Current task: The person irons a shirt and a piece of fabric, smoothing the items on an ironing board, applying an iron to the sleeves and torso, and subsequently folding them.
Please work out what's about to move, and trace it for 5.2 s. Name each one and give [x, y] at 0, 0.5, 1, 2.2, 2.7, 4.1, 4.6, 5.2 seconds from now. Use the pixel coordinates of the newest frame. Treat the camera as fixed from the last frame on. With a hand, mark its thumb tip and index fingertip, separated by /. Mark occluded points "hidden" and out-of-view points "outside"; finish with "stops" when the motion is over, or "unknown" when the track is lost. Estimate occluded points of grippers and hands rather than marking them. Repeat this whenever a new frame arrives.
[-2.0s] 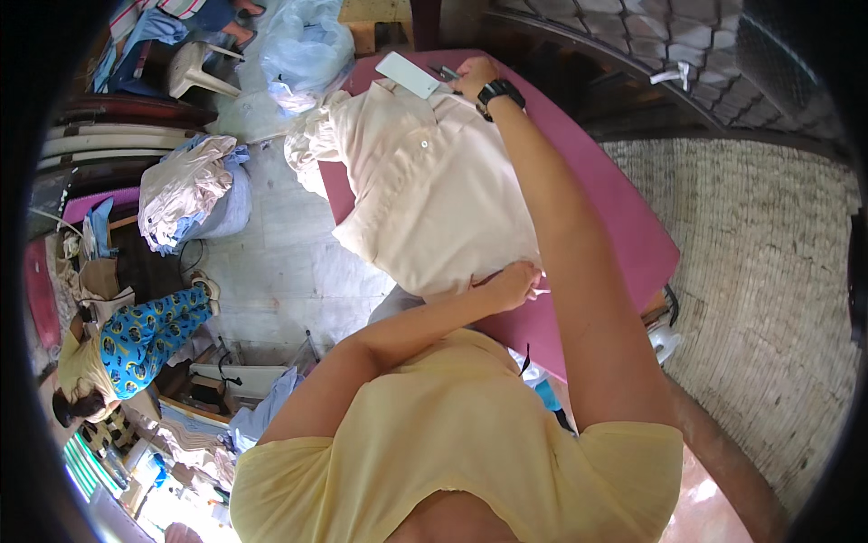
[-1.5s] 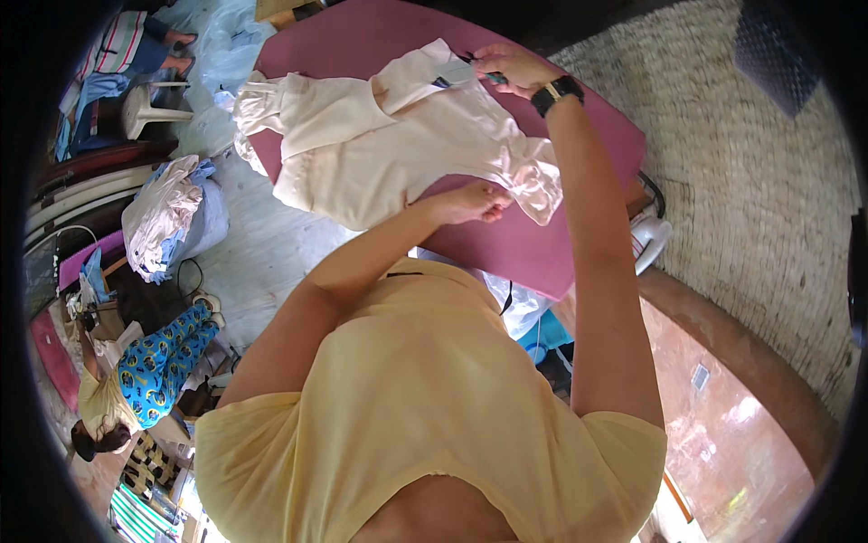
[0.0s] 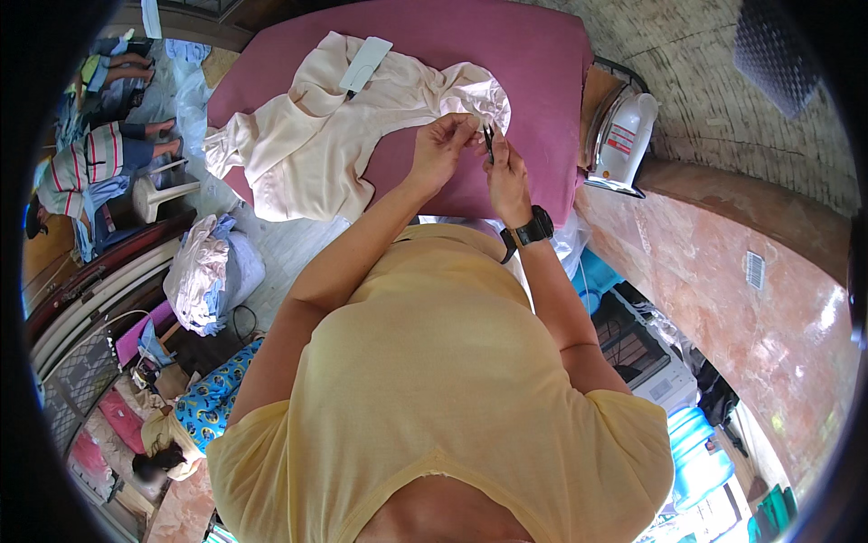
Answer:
cream long-sleeved shirt: [332, 133] [333, 132] [331, 133] [321, 137] [303, 145] [338, 129] [352, 122] [337, 112]
small dark thread snips: [490, 143] [487, 136] [487, 133] [548, 141] [310, 40] [270, 56] stops
left hand: [474, 120]/[481, 125] [475, 119]/[483, 129] [474, 118]/[481, 123] [476, 134]/[479, 121] [251, 134]/[245, 126] [233, 89]/[222, 83] [331, 34]/[328, 27] [372, 96]/[372, 76]
right hand: [501, 134]/[481, 149] [496, 133]/[482, 141] [491, 133]/[479, 138] [547, 131]/[539, 137] [324, 44]/[321, 39] [546, 129]/[559, 123] [597, 109]/[602, 115] [543, 105]/[557, 99]

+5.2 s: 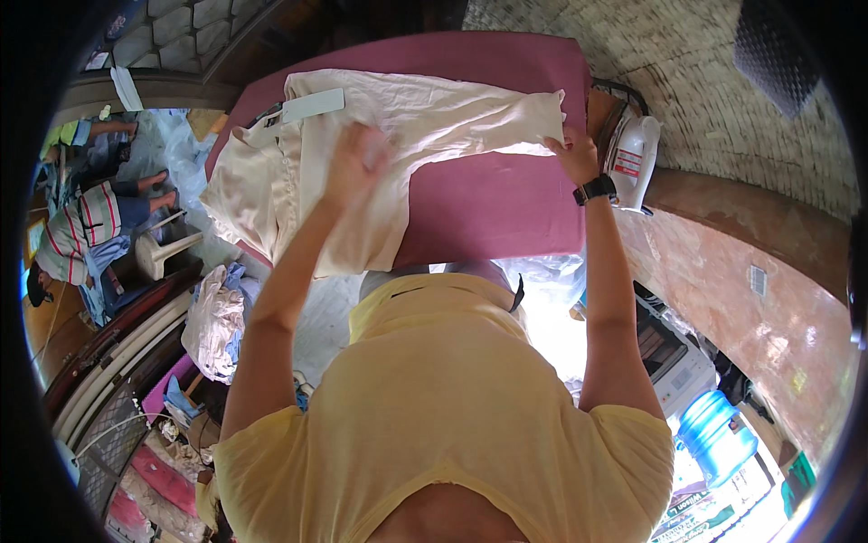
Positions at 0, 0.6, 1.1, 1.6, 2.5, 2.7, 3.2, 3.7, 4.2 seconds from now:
cream long-sleeved shirt: [346, 170] [347, 171] [355, 167] [361, 165] [353, 164] [357, 164] [358, 161] [367, 161] [341, 167]
left hand: [379, 149]/[377, 129] [385, 157]/[395, 140] [339, 67]/[336, 61] [403, 96]/[408, 82] [334, 72]/[325, 65] [385, 88]/[385, 74] [478, 142]/[472, 99] [501, 191]/[521, 154] [433, 124]/[444, 102]
right hand: [548, 136]/[559, 127] [561, 164]/[579, 157] [572, 132]/[586, 119] [558, 140]/[580, 139] [559, 112]/[580, 106] [557, 112]/[567, 95] [493, 150]/[509, 122] [556, 170]/[578, 166] [647, 130]/[651, 143]

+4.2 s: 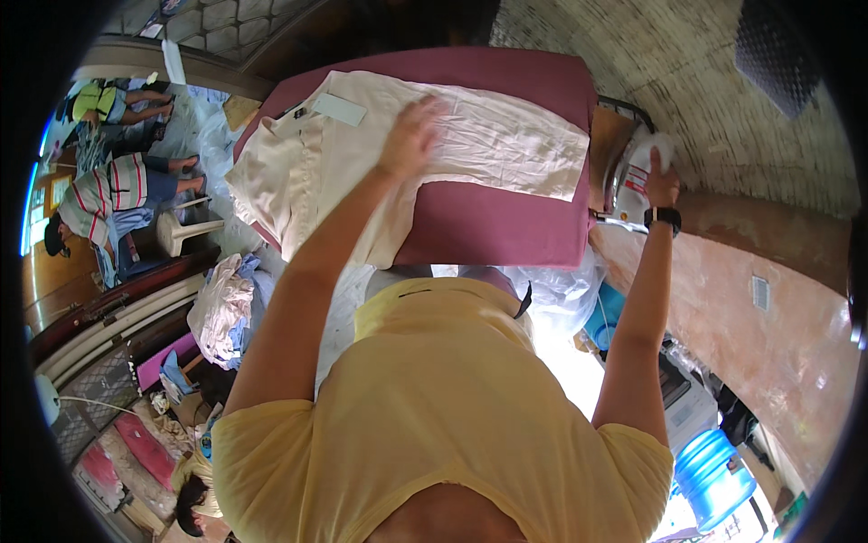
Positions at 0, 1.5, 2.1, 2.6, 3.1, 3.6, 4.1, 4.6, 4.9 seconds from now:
cream long-sleeved shirt: [353, 163] [360, 170] [362, 180] [360, 175] [358, 154] [358, 154] [358, 154] [367, 145] [388, 165]
white electric iron: [640, 176] [450, 170] [394, 144] [395, 106] [504, 137] [504, 119] [530, 193] [536, 196] [550, 141]
left hand: [441, 132]/[452, 111] [371, 78]/[366, 76] [373, 77]/[367, 74] [369, 76]/[362, 74] [464, 130]/[468, 102] [462, 127]/[465, 99] [490, 151]/[502, 126] [581, 137]/[577, 125] [551, 82]/[566, 76]
right hand: [651, 148]/[657, 165] [450, 184]/[483, 177] [399, 136]/[426, 135] [394, 101]/[426, 100] [509, 120]/[525, 135] [502, 98]/[516, 115] [537, 175]/[540, 197] [546, 180]/[540, 199] [556, 120]/[552, 143]

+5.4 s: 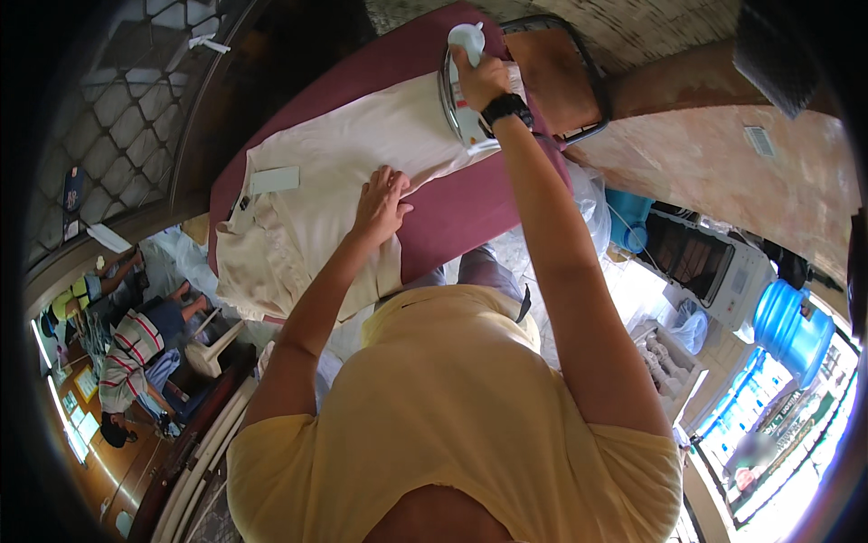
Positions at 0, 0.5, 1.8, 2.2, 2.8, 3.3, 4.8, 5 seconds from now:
cream long-sleeved shirt: [323, 210] [312, 220] [328, 218] [329, 220] [311, 215] [311, 215] [323, 229] [305, 240]
white electric iron: [469, 81] [415, 181] [400, 158] [376, 133] [482, 99] [472, 105] [447, 166] [354, 154]
left hand: [408, 206]/[405, 188] [346, 195]/[352, 180] [298, 129]/[281, 133] [297, 130]/[278, 132] [389, 135]/[376, 110] [385, 136]/[373, 112] [257, 166]/[250, 161] [312, 206]/[308, 203]
right hand: [450, 54]/[470, 73] [403, 205]/[423, 179] [377, 146]/[399, 142] [360, 113]/[396, 119] [487, 60]/[497, 81] [480, 56]/[486, 78] [433, 170]/[449, 158] [340, 152]/[361, 137]

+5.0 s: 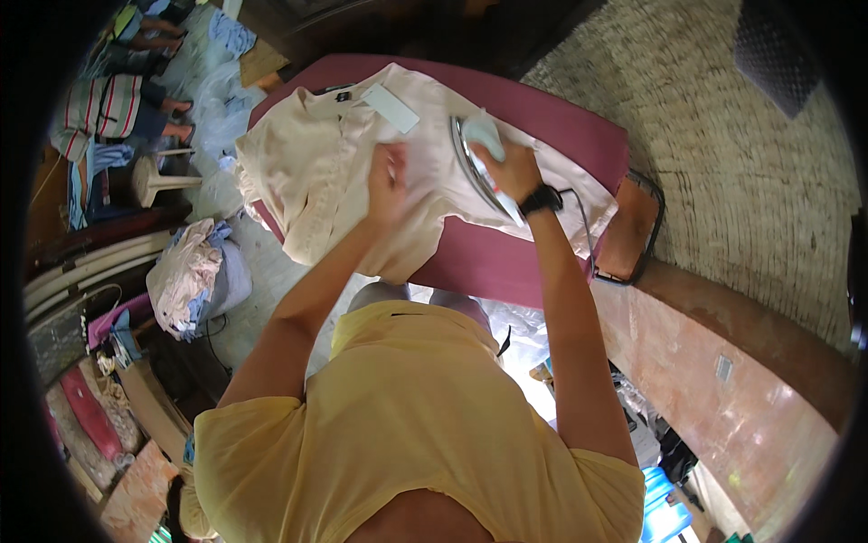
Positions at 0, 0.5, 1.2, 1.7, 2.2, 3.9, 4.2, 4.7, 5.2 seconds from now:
cream long-sleeved shirt: [373, 176] [376, 176] [399, 176] [360, 182] [287, 277] [120, 154] [339, 162] [376, 180] [378, 166]
white electric iron: [486, 160] [464, 130] [588, 278] [631, 238] [631, 249] stops
left hand: [407, 159]/[405, 153] [452, 227]/[445, 219] [434, 85]/[434, 68] [397, 108]/[383, 110] [221, 185]/[251, 145] unknown
right hand: [473, 146]/[488, 149] [456, 96]/[477, 111] [597, 255]/[595, 262] [644, 204]/[633, 231] [533, 148]/[557, 120] unknown

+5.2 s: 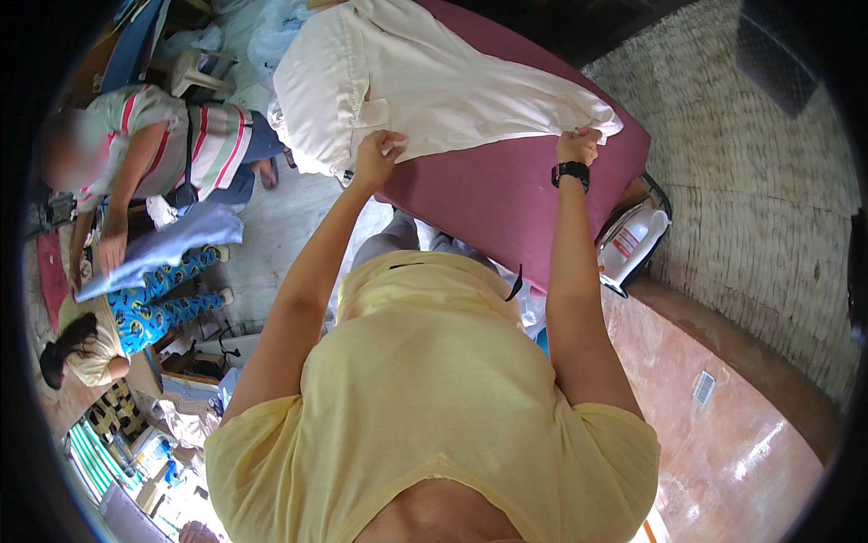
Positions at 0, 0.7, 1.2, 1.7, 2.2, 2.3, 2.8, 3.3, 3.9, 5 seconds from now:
cream long-sleeved shirt: [407, 88] [406, 99] [408, 104] [401, 90] [420, 110] [420, 106] [422, 104] [419, 100] [407, 88] [406, 96]
white electric iron: [631, 244] [631, 244] [631, 244] [631, 244] [631, 244] [631, 244] [631, 244] [631, 244] [635, 253] [526, 117]
left hand: [400, 151]/[397, 137] [404, 192]/[414, 180] [401, 198]/[417, 185] [472, 89]/[477, 76] [545, 95]/[554, 84] [548, 82]/[561, 70] [461, 178]/[477, 166] [488, 171]/[503, 148] [490, 146]/[499, 136] [570, 73]/[582, 65]
right hand: [565, 131]/[584, 133] [544, 141]/[564, 146] [540, 147]/[559, 151] [490, 133]/[498, 124] [481, 170]/[497, 156] [481, 171]/[496, 157] [493, 163]/[499, 154] [500, 182]/[508, 170] [659, 229]/[645, 250] [550, 100]/[544, 119]

